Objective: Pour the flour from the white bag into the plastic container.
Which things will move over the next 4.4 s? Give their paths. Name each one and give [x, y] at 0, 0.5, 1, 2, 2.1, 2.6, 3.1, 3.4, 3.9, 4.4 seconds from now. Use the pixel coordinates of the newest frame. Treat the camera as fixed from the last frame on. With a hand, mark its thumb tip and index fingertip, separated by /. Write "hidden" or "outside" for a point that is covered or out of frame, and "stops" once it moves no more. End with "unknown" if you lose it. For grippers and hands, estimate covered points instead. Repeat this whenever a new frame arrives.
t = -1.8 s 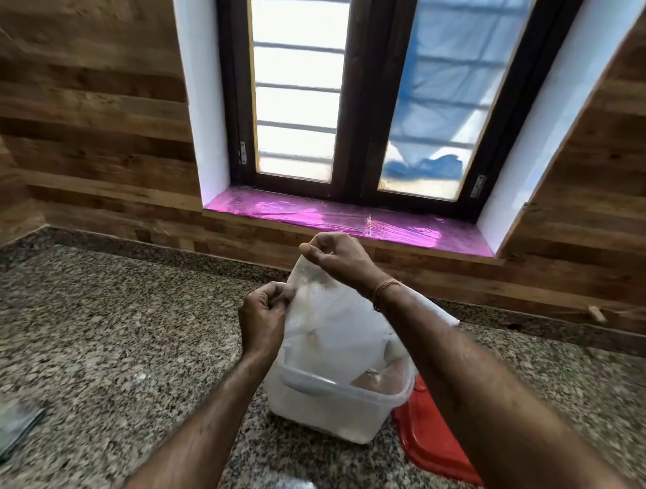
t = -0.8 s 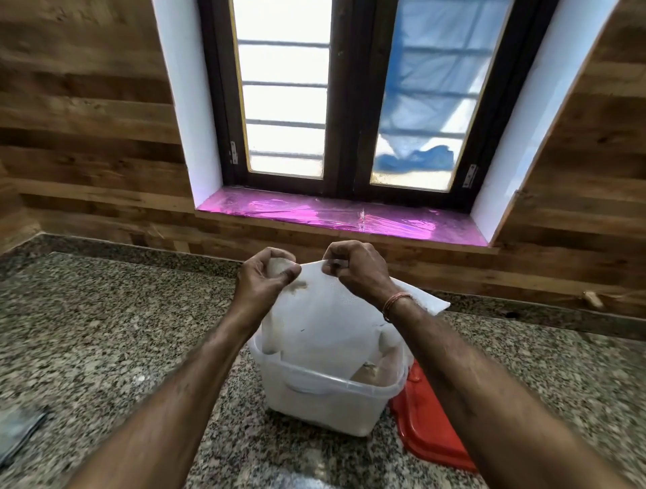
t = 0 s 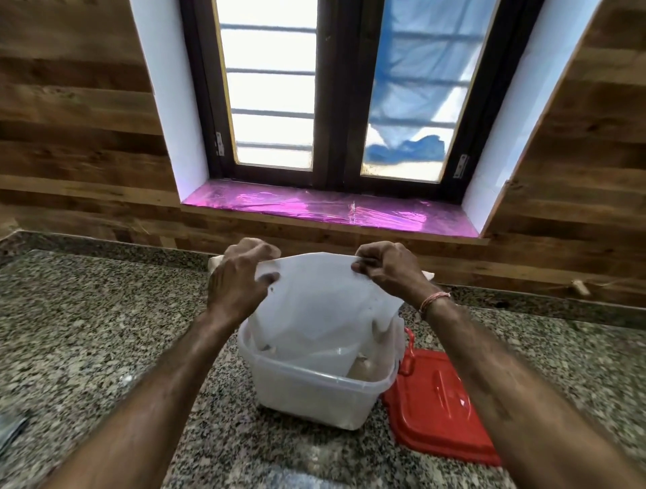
white plastic flour bag: [318, 308] [313, 304] [312, 292] [307, 304] [305, 300] [302, 288] [295, 286] [306, 295] [298, 279] [306, 287]
left hand: [276, 274]/[279, 260] [301, 261]/[298, 260] [352, 222]/[333, 216] [354, 240]/[341, 228] [351, 236]/[336, 223] [334, 229]/[328, 227] [320, 226]/[320, 223] [342, 237]/[325, 219] [357, 322]/[334, 300] [339, 340]/[326, 335]
right hand: [353, 266]/[361, 271] [377, 268]/[391, 265] [366, 295]/[370, 288] [369, 269]/[375, 272] [370, 275]/[381, 274] [368, 297]/[361, 301] [345, 293]/[355, 305] [357, 271]/[358, 273] [366, 278]/[368, 281] [378, 275]/[379, 284]

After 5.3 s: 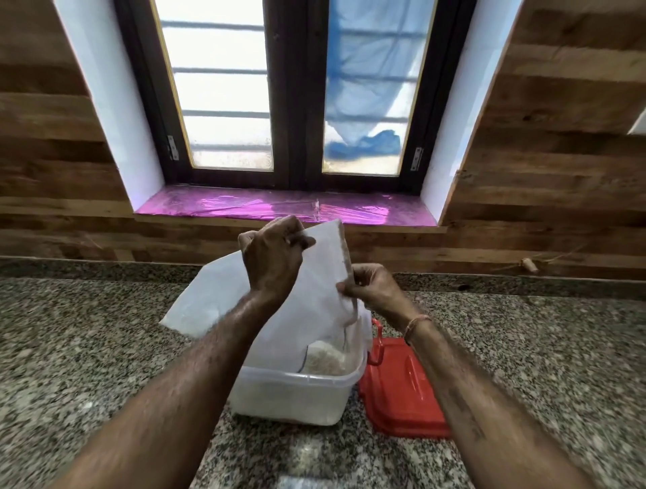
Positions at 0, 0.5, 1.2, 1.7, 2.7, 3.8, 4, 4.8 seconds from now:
white plastic flour bag: [283, 308] [279, 312] [292, 294] [290, 282] [280, 278] [304, 275] [305, 272] [281, 284]
left hand: [312, 236]/[302, 242] [309, 251]/[307, 253] [242, 264]/[219, 254] [229, 264]/[222, 263] [227, 281]/[231, 295] [247, 307]/[231, 306] [249, 307]/[234, 305] [224, 257]/[217, 255]
right hand: [337, 288]/[339, 287] [331, 285]/[336, 278] [355, 263]/[359, 264] [362, 261]/[365, 269] [263, 207]/[273, 211] [310, 205]/[313, 206] [315, 206]/[319, 208] [315, 240]/[329, 211]

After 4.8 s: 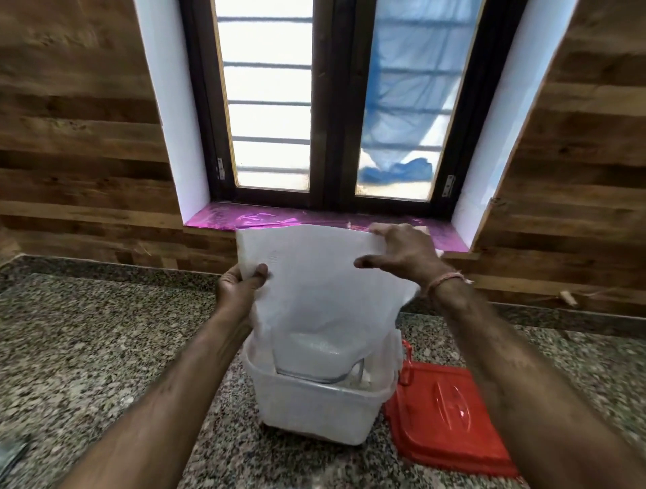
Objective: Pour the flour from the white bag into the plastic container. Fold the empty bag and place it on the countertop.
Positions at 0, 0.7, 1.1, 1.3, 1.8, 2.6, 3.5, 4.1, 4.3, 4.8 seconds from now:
white plastic flour bag: [323, 297] [329, 288] [327, 292] [330, 286] [284, 251] [162, 371] [153, 368] stops
left hand: [268, 270]/[262, 267] [276, 296]/[269, 290] [272, 288]/[268, 280] [278, 301]/[271, 285] [220, 252]/[212, 248] [88, 364]/[73, 364] [187, 285]/[175, 273] [421, 340]/[386, 322] [413, 338]/[389, 330] [415, 338]/[392, 337]
right hand: [353, 259]/[366, 233] [386, 284]/[391, 281] [378, 323]/[378, 310] [387, 312]/[387, 305] [338, 244]/[339, 246] [213, 345]/[224, 353] [217, 282]/[230, 274] [450, 355]/[474, 355] [456, 393]/[499, 394] [467, 404]/[484, 421]

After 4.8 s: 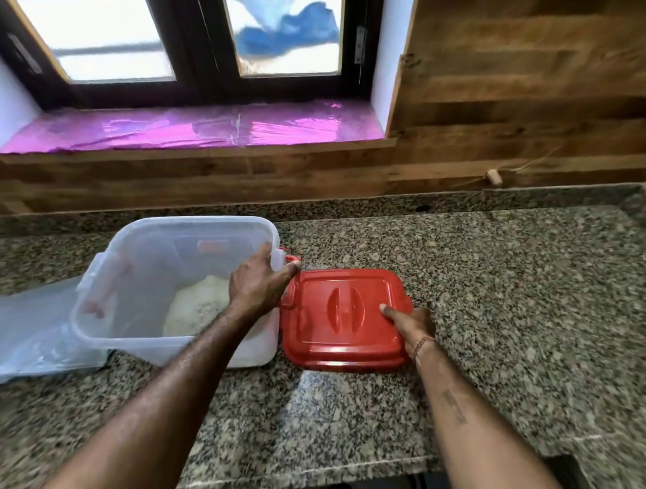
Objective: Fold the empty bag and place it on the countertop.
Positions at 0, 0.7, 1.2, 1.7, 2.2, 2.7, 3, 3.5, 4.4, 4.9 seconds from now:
translucent plastic container: [180, 290] [180, 290] [180, 290] [180, 290] [180, 290] [180, 290] [180, 290] [182, 345] [226, 241] [223, 234]
red plastic lid: [346, 317] [358, 243] [169, 252] [174, 272] [175, 274] [172, 278] [173, 276] [182, 275] [217, 185] [218, 185]
left hand: [299, 257]/[276, 259] [282, 193]/[274, 200] [91, 230]/[101, 230] [105, 256]/[114, 254] [106, 252]/[113, 248] [103, 257]/[86, 257] [102, 254]/[82, 259] [109, 265]/[114, 274] [165, 172]/[167, 193] [124, 212]/[103, 215]
right hand: [372, 309]/[396, 315] [417, 246]/[427, 241] [227, 234]/[255, 237] [240, 250]/[272, 247] [233, 256]/[271, 258] [233, 257]/[293, 254] [249, 254]/[272, 267] [247, 261]/[266, 271] [266, 170]/[276, 187] [223, 183]/[263, 162]

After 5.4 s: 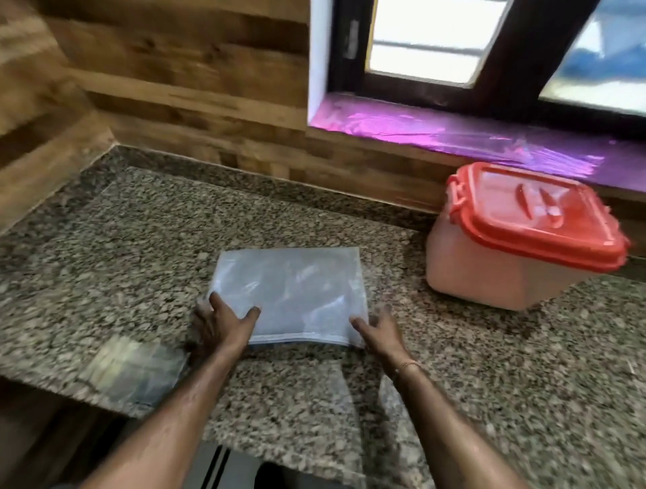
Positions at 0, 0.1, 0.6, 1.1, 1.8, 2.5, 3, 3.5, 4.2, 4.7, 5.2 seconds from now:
white plastic flour bag: [290, 294] [290, 295] [302, 307] [310, 322] [309, 311] [312, 333] [312, 340] [309, 272] [299, 335] [300, 337] [307, 342]
left hand: [262, 305]/[216, 298] [245, 308]/[201, 303] [229, 309]/[222, 317] [236, 352]/[232, 354] [270, 381]/[269, 381] [265, 319]/[249, 304] [259, 313]/[252, 321] [246, 270]/[239, 283] [242, 364]/[241, 306] [273, 370]/[257, 332] [268, 342]/[264, 345]
right hand: [348, 318]/[363, 316] [346, 315]/[355, 323] [367, 318]/[373, 325] [388, 328]/[381, 328] [332, 321]/[333, 320] [349, 342]/[353, 348] [360, 334]/[359, 345] [366, 299]/[366, 302] [347, 367]/[351, 376] [309, 361]/[310, 359] [336, 352]/[329, 356]

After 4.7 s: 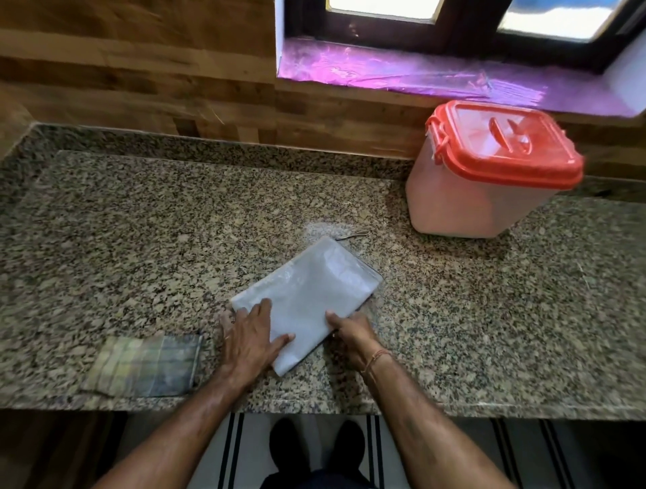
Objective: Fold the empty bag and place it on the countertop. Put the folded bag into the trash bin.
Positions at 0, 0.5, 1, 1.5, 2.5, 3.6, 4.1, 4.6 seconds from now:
white plastic flour bag: [306, 299] [313, 302] [321, 278] [311, 303] [169, 435] outside outside outside
left hand: [295, 332]/[268, 301] [282, 308]/[278, 312] [289, 261]/[284, 280] [278, 325]/[268, 320] [139, 487]/[118, 485] outside outside outside
right hand: [325, 317]/[325, 316] [350, 304]/[343, 309] [358, 266]/[356, 279] [353, 310]/[363, 307] [231, 404]/[238, 385] outside outside outside

